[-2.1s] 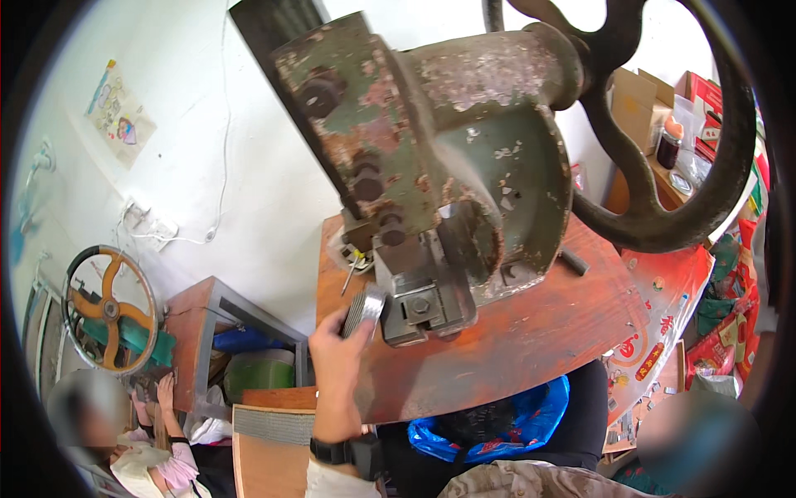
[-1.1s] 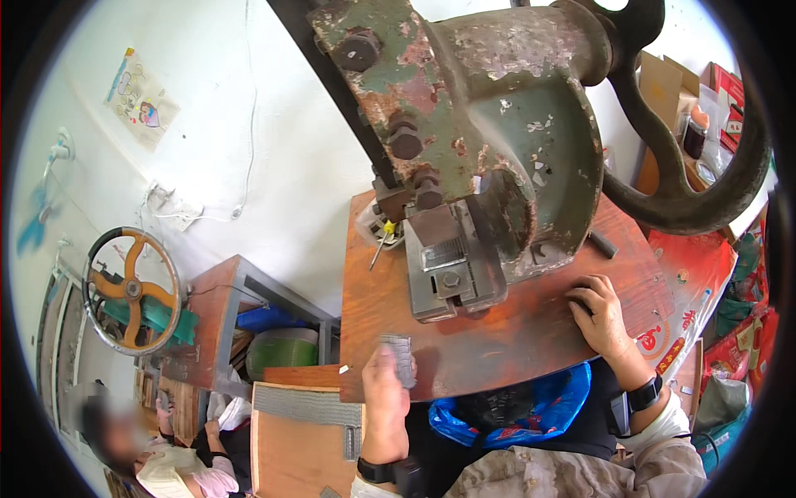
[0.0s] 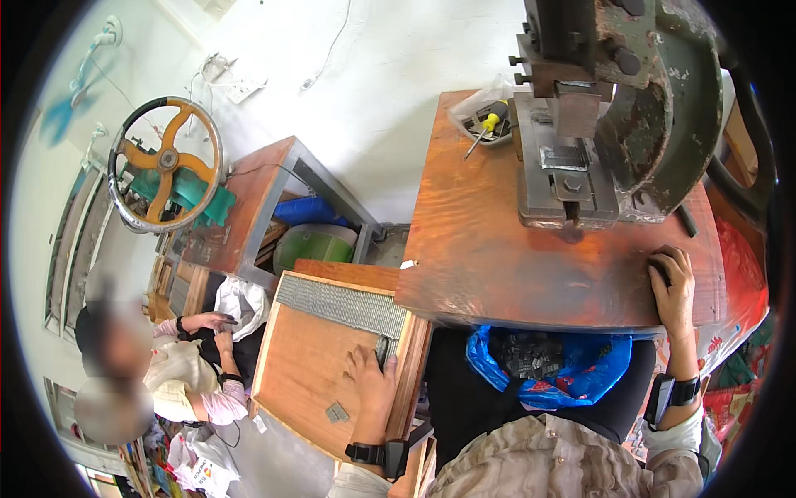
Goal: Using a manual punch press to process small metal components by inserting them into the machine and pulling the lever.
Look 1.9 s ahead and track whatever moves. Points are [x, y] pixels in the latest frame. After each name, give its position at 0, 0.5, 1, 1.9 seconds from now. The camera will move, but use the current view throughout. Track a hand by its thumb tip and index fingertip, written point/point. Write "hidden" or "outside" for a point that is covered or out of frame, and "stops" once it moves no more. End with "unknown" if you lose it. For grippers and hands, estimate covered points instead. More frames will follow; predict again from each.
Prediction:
stack of small metal strips: [384, 351] [383, 352] [483, 221] [559, 159]
left hand: [385, 361]/[362, 350] [389, 363]/[375, 346] [468, 240]/[454, 217] [528, 154]/[532, 139]
right hand: [656, 270]/[656, 260] [657, 268]/[657, 257] [648, 274]/[651, 262] [616, 246]/[626, 225]

